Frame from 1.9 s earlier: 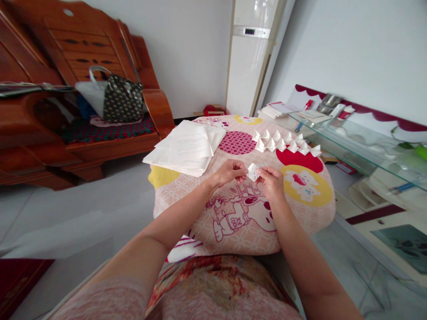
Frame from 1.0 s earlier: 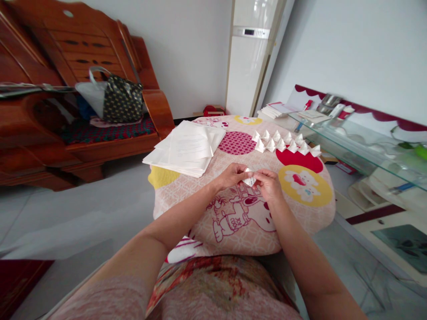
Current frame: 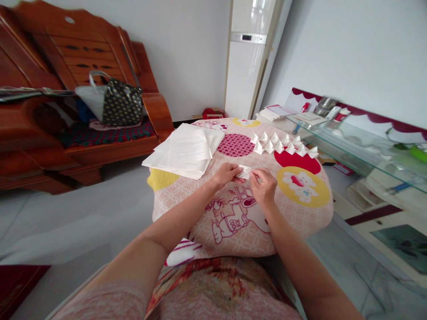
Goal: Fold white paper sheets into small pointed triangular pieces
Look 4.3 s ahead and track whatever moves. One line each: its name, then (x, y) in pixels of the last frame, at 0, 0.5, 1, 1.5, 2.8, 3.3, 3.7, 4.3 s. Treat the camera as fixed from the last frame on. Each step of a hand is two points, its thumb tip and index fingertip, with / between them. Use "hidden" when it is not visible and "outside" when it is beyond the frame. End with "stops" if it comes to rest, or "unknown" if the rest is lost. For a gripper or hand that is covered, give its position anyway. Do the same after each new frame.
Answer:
small folded white paper piece: (244, 172) (244, 177) (239, 176) (239, 178) (242, 182) (246, 175) stops
left hand: (247, 169)/(243, 175) (249, 173)/(245, 179) (247, 175)/(241, 178) (243, 176)/(240, 180) (248, 182)/(243, 186) (247, 171)/(242, 180) stops
right hand: (250, 173)/(247, 174) (249, 173)/(249, 177) (244, 179)/(240, 178) (244, 177)/(242, 181) (246, 179)/(248, 182) (250, 174)/(251, 174) stops

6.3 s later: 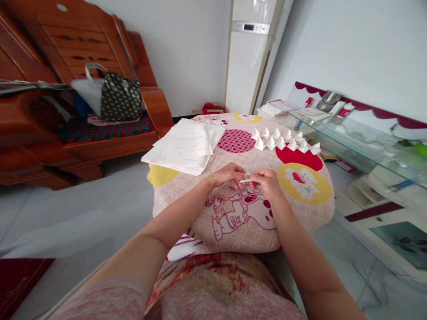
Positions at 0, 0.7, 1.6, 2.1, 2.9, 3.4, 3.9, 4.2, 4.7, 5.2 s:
small folded white paper piece: (246, 180) (248, 172) (248, 166) (245, 155) (241, 155) (242, 155) (244, 155) (245, 155) (244, 152) (244, 150)
left hand: (247, 181)/(245, 183) (252, 177)/(240, 181) (252, 169)/(240, 178) (250, 148)/(241, 159) (244, 150)/(238, 160) (244, 151)/(238, 163) (245, 152)/(236, 163) (246, 151)/(239, 163) (243, 146)/(240, 158) (242, 147)/(238, 154)
right hand: (248, 176)/(251, 181) (250, 172)/(252, 178) (251, 167)/(252, 178) (248, 153)/(249, 163) stops

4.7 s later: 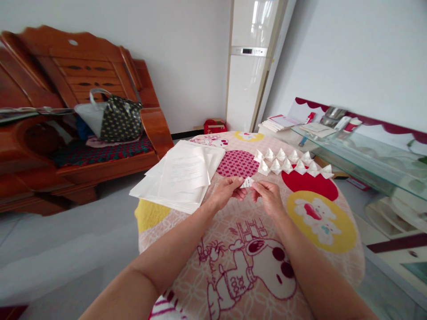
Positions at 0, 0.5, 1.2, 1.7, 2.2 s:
right hand: (252, 183)/(252, 192) (250, 184)/(251, 194) (254, 182)/(250, 190) (253, 182)/(249, 193) (248, 185)/(249, 182)

